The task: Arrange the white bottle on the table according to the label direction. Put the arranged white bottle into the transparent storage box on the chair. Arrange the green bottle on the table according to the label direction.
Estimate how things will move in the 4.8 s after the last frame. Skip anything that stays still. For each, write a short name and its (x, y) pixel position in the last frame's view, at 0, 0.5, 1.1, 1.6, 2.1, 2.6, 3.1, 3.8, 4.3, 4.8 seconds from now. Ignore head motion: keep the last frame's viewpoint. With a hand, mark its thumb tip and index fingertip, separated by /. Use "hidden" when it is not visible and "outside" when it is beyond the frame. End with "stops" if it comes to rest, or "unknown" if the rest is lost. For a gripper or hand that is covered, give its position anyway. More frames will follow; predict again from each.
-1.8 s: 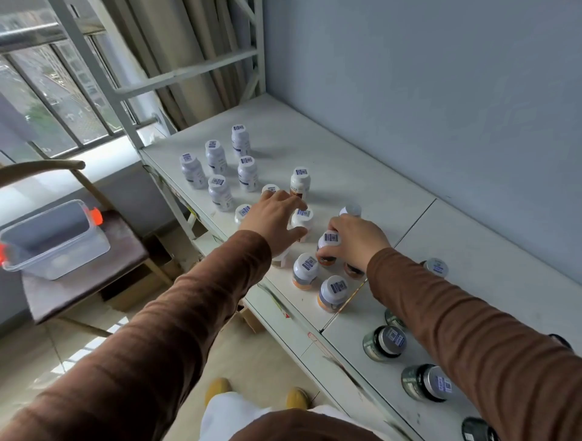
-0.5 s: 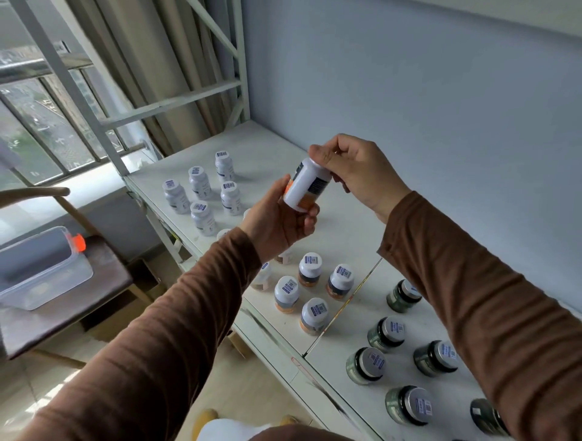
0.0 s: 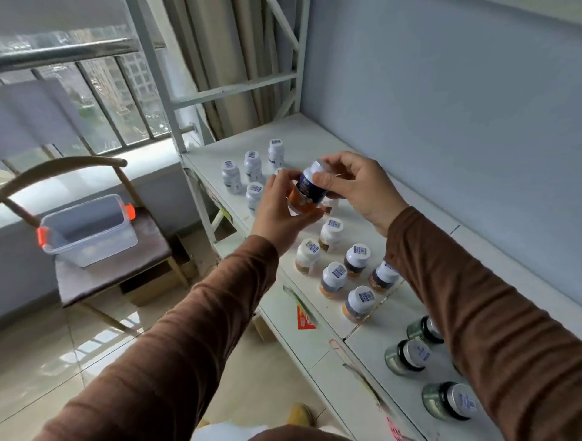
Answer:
white bottle with blue and orange label: (309, 188) (89, 235) (43, 216) (49, 203) (89, 221) (90, 230) stops
left hand: (322, 214)/(307, 183) (81, 273)/(76, 238) (17, 243)/(16, 224) (23, 223)/(26, 212) (59, 235)/(64, 226) (63, 235)/(69, 229) (44, 234)/(45, 222) (140, 310)/(148, 278) (306, 388)/(308, 342) (368, 379)/(364, 340)
right hand: (313, 176)/(318, 166) (81, 229)/(96, 214) (33, 215)/(45, 206) (43, 203)/(52, 196) (88, 222)/(90, 217) (89, 231)/(93, 223) (88, 225)/(96, 216) (171, 320)/(188, 295) (350, 388)/(359, 358) (407, 367)/(397, 339)

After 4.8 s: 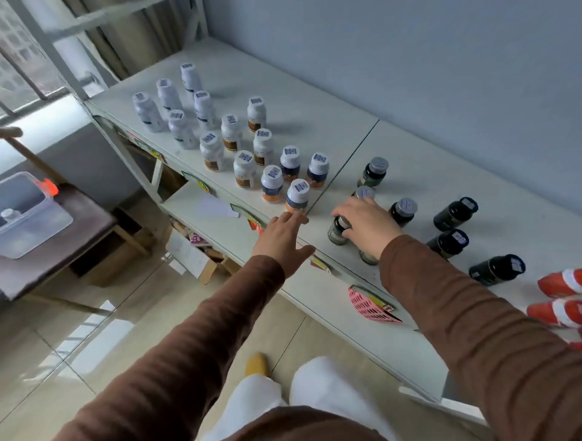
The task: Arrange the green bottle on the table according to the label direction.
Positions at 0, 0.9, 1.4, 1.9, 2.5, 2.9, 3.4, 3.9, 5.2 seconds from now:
green bottle with silver cap: (340, 229) (359, 196) (346, 220) stops
green bottle with silver cap: (364, 195) (364, 195) (364, 195) (364, 195) (361, 189) (382, 150) (375, 153) (362, 195) (359, 201)
left hand: (314, 246)/(306, 220) (361, 210)/(362, 201) (327, 235)/(323, 202) (329, 211)/(330, 191) (353, 187)/(354, 174) (372, 138)/(389, 155) (380, 173)/(371, 157) (345, 184)/(348, 163) (361, 167)/(360, 148)
right hand: (344, 231)/(333, 214) (370, 172)/(360, 168) (349, 222)/(343, 202) (360, 206)/(349, 184) (373, 183)/(363, 169) (395, 106)/(405, 131) (383, 144)/(381, 136) (367, 191)/(358, 178) (382, 159)/(380, 149)

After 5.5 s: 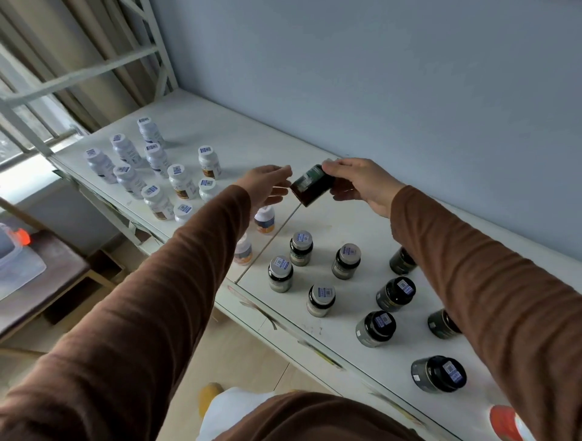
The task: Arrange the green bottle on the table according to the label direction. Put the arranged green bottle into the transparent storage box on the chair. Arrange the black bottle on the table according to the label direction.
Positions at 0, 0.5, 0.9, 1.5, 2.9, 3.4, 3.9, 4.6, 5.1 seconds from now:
green bottle with silver cap: (313, 184) (282, 183) (220, 199) outside outside (1, 254) stops
left hand: (290, 169)/(293, 177) (290, 209)/(284, 193) (249, 224)/(221, 199) outside outside outside outside outside (82, 330)/(108, 292)
right hand: (322, 165)/(320, 174) (300, 181)/(280, 153) (223, 196)/(225, 173) outside outside (5, 255)/(7, 248) outside outside (115, 359)/(142, 333)

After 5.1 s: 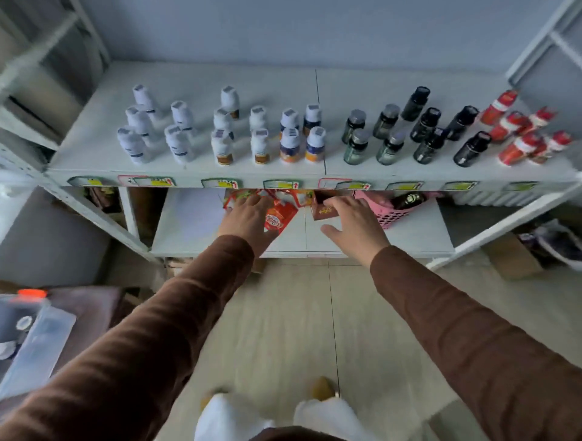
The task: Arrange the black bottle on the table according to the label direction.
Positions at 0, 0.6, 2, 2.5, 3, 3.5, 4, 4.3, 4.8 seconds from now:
black bottle with gold label: (429, 145) hidden (472, 103) (446, 131) (431, 149) (425, 153) stops
black bottle with gold label: (425, 125) (425, 125) (425, 125) (425, 125) (425, 125) (428, 127) (454, 69) (453, 70) (442, 101)
left hand: (280, 231)/(273, 202) (388, 145)/(384, 122) (449, 108)/(467, 110) (455, 148)/(437, 132) (438, 151)/(423, 139) (432, 115)/(423, 107) (446, 62)/(451, 73) (446, 67)/(450, 74) (433, 117)/(421, 97)
right hand: (324, 226)/(326, 205) (420, 130)/(419, 112) (467, 75)/(461, 89) (457, 126)/(443, 115) (442, 145)/(424, 133) (435, 122)/(419, 118) (468, 33)/(462, 54) (464, 38)/(452, 52) (444, 100)/(431, 90)

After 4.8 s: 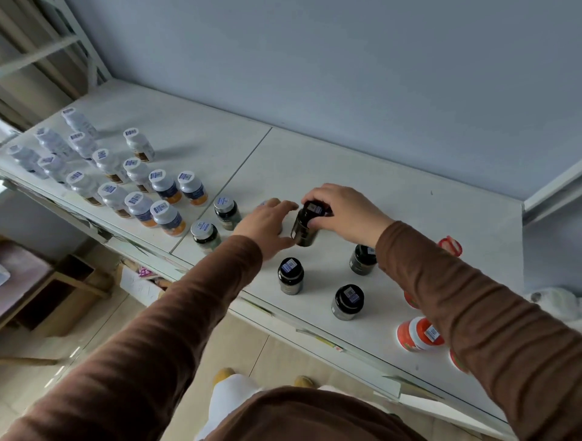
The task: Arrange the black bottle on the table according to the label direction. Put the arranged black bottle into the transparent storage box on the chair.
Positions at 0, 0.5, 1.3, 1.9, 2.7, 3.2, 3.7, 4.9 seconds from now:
black bottle with gold label: (309, 223) (304, 243) stops
black bottle with gold label: (328, 207) (328, 207) (329, 193) (305, 159) (291, 178) (85, 247) outside outside
left hand: (296, 239)/(297, 206) (289, 227)/(292, 202) (317, 199)/(314, 185) (295, 153)/(320, 168) (283, 206)/(273, 182) (78, 273)/(69, 253) outside outside
right hand: (310, 223)/(302, 203) (306, 247)/(294, 220) (335, 185)/(332, 173) (305, 119)/(316, 134) (288, 171)/(292, 153) (82, 247)/(78, 221) outside outside

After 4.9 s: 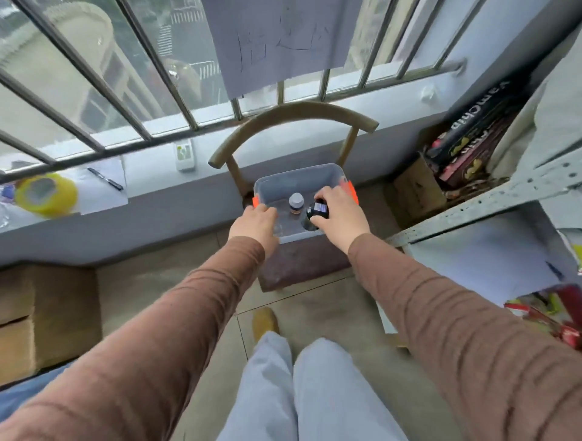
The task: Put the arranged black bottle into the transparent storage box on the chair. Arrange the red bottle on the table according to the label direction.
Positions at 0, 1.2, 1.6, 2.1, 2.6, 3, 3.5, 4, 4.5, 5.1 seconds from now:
black bottle with gold label: (315, 215) (302, 212) hidden hidden hidden hidden hidden hidden hidden hidden
left hand: (275, 233)/(273, 216) (279, 207)/(286, 199) (342, 277)/(347, 252) outside outside unknown
right hand: (314, 217)/(316, 201) (329, 210)/(329, 201) (410, 303)/(412, 291) outside outside unknown

